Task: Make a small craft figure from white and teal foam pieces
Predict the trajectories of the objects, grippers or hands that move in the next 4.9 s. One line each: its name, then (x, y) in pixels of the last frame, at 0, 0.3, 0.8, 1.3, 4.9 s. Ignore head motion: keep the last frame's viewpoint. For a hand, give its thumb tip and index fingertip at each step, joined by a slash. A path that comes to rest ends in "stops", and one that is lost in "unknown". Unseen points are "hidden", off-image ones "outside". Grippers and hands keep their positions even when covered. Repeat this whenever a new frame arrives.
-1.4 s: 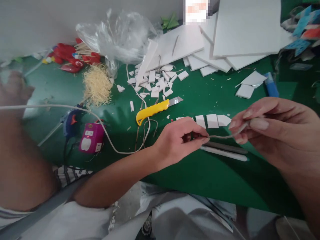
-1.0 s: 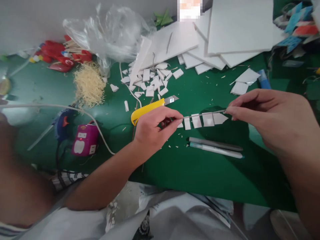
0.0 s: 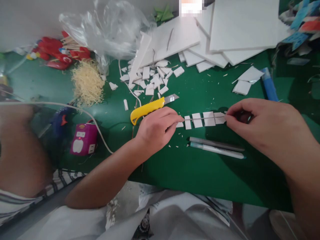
left hand: (176, 120)/(182, 121) (177, 121)/(183, 120) (177, 120)/(183, 121) (178, 121)/(182, 121) (182, 129)/(187, 126)

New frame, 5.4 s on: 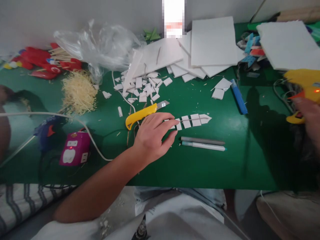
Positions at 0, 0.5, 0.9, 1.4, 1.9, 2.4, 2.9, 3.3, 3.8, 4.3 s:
short piece of brown twine: (191, 119) (191, 119) (191, 119) (204, 117) (201, 116) (198, 117) hidden hidden hidden (204, 117)
yellow hot glue gun: hidden (302, 95) (274, 95) (259, 102) (257, 103) (250, 111) (252, 110) (251, 112) (254, 112) (251, 114)
left hand: (174, 129)/(178, 124) (179, 126)/(181, 119) (191, 125)/(190, 118) (202, 116)/(199, 120) (204, 120)/(204, 118) (203, 120)/(204, 117) (204, 116)/(202, 119) (202, 115)/(200, 119) stops

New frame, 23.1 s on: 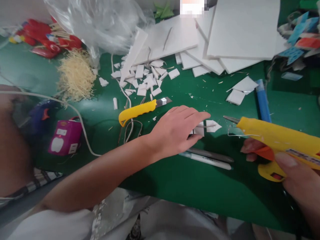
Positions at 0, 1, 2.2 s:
yellow hot glue gun: (280, 142) (252, 148) (244, 147)
left hand: (198, 130)/(207, 118) (186, 130)/(189, 124) (189, 121)/(187, 126)
right hand: (266, 146)/(248, 146) (236, 150)/(232, 154) (235, 150)/(237, 160)

